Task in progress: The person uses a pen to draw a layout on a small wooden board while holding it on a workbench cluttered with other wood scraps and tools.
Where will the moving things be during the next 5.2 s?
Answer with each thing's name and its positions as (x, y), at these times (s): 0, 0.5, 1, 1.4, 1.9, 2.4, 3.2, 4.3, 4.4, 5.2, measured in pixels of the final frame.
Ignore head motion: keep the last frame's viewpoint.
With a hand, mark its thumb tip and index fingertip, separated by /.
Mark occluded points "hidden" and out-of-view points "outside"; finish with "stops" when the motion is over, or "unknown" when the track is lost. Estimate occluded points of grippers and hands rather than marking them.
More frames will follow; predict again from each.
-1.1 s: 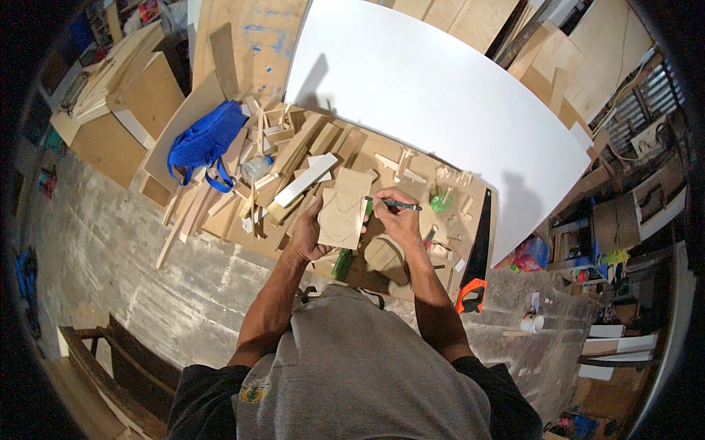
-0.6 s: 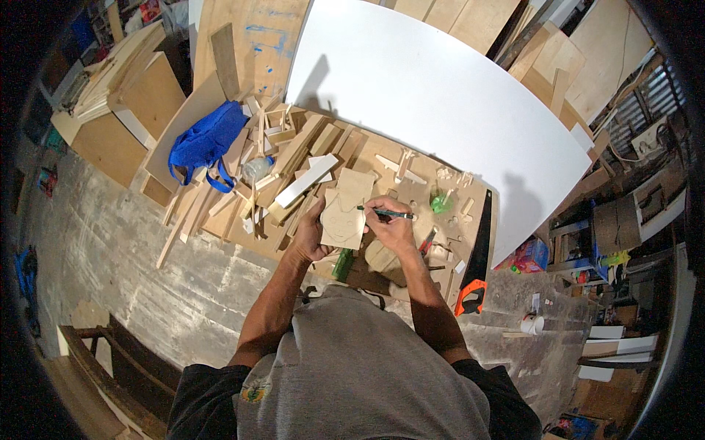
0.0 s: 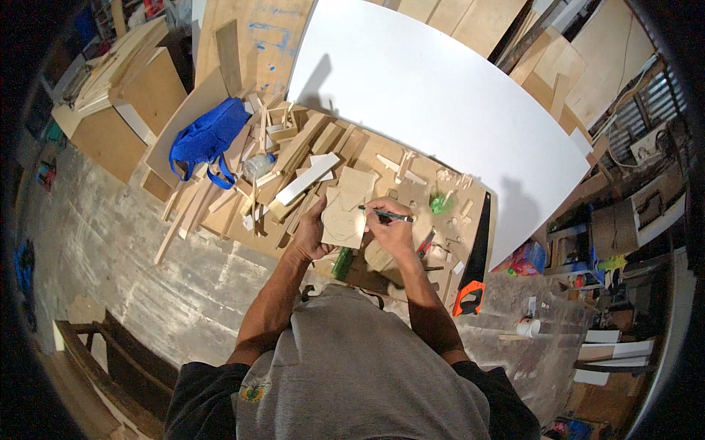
small wooden board with drawn outline: (347, 208) (350, 212) (349, 211) (348, 210) (347, 209) (346, 208) (336, 197) (333, 198) stops
green and black pen: (387, 213) (379, 212) (379, 210) (378, 210) (374, 204) (372, 196) (390, 208) stops
left hand: (323, 195)/(355, 202) (326, 196)/(353, 200) (324, 196)/(352, 201) (324, 196)/(354, 203) (323, 196)/(352, 202) (321, 194)/(352, 199) (307, 186)/(344, 189) (306, 189)/(342, 194) (306, 188)/(341, 189) (302, 190)/(338, 189)
right hand: (366, 214)/(366, 210) (362, 215)/(363, 212) (362, 212)/(362, 211) (362, 212)/(363, 209) (358, 208)/(358, 205) (355, 197)/(355, 193) (372, 203)/(369, 201) (370, 206)/(368, 206) (368, 209)/(367, 209) (363, 205)/(363, 200)

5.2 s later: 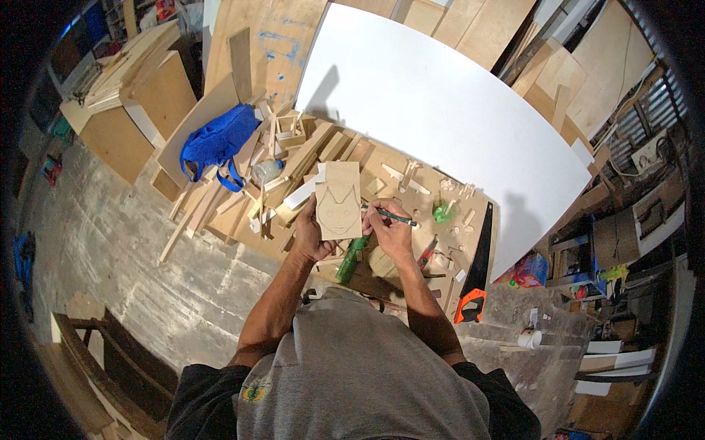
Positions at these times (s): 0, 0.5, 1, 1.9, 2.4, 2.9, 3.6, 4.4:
small wooden board with drawn outline: (338, 201) (338, 201) (339, 201) (338, 201) (338, 200) (338, 201) (342, 201) (364, 223)
green and black pen: (391, 214) (389, 212) (388, 210) (390, 215) (390, 212) (390, 211) (399, 227) (391, 237)
left hand: (311, 194)/(345, 194) (312, 192)/(344, 192) (313, 191)/(345, 194) (311, 193)/(344, 198) (311, 190)/(343, 194) (309, 190)/(344, 196) (321, 199)/(342, 201) (329, 219)/(371, 214)
right hand: (369, 210)/(369, 205) (370, 207)/(369, 201) (368, 205)/(367, 198) (369, 209)/(369, 206) (367, 207)/(366, 205) (370, 205)/(367, 202) (393, 232)/(397, 240) (395, 252)/(401, 242)

